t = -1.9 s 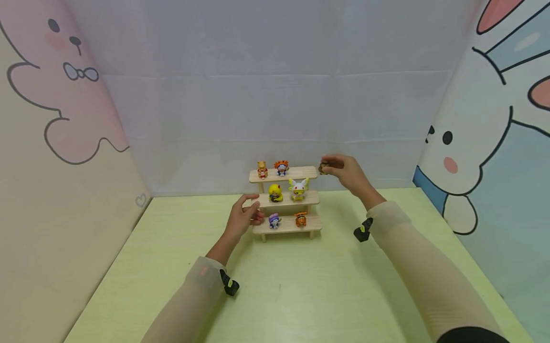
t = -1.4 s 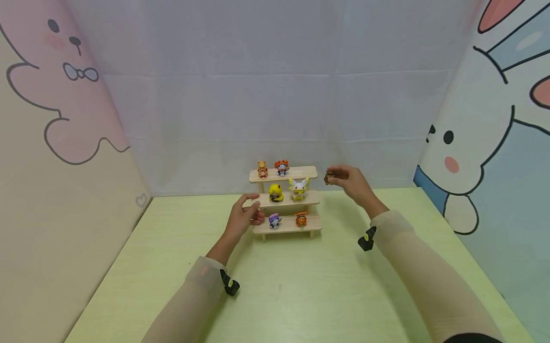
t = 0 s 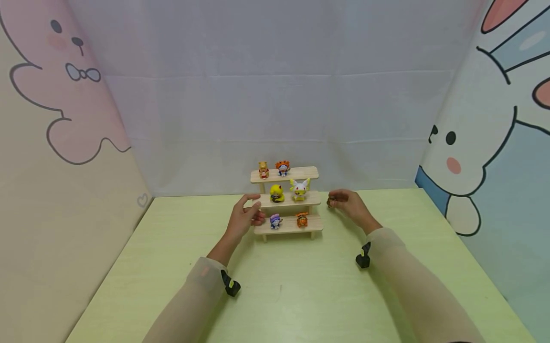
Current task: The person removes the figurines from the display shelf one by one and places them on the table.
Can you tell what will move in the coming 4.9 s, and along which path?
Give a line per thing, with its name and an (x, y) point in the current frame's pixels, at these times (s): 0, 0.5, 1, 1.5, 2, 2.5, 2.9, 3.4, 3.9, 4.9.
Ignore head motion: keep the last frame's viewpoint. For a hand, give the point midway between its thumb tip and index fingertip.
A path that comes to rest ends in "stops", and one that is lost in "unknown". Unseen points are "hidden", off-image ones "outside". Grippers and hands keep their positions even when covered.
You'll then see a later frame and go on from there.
right hand: (329, 198) (328, 202) (329, 200) (331, 192) (330, 183) (324, 172) (317, 164) (304, 159) (290, 161) (281, 163)

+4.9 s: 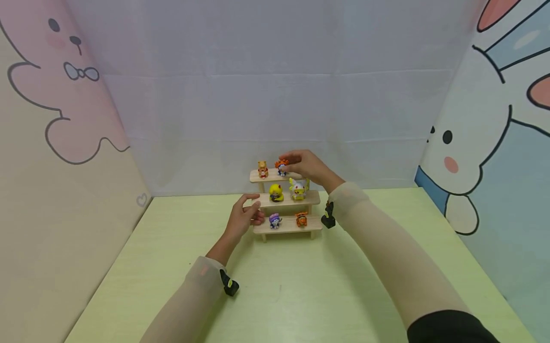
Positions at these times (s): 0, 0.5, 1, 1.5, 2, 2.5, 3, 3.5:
red-haired white figurine: (282, 168) (283, 166) (287, 165) (296, 165) (305, 165) (318, 165) (327, 168) (335, 174)
right hand: (279, 163) (279, 164) (283, 162) (294, 161) (303, 161) (317, 160) (326, 165) (333, 172)

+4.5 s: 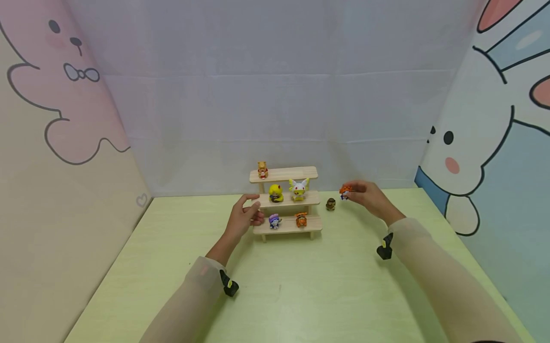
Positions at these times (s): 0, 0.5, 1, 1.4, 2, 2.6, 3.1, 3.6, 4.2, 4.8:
red-haired white figurine: (345, 191) (346, 199) (347, 202) (347, 202) (347, 203) (347, 203) (347, 203) (347, 203) (347, 203) hidden
right hand: (344, 190) (344, 197) (345, 200) (345, 200) (346, 197) (349, 186) (338, 175) (323, 166) (305, 160) (282, 158)

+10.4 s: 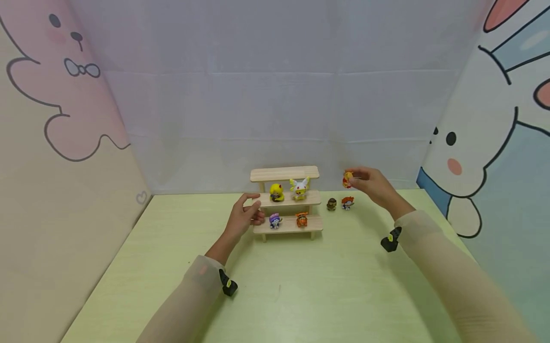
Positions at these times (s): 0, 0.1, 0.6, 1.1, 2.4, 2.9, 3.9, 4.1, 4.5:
yellow-orange figurine: (348, 180) (350, 182) (358, 189) (362, 197) (362, 203) (362, 203) (362, 203) (362, 203) hidden
right hand: (346, 175) (348, 177) (356, 185) (360, 193) (361, 198) (362, 188) (339, 182) (335, 182) (323, 182)

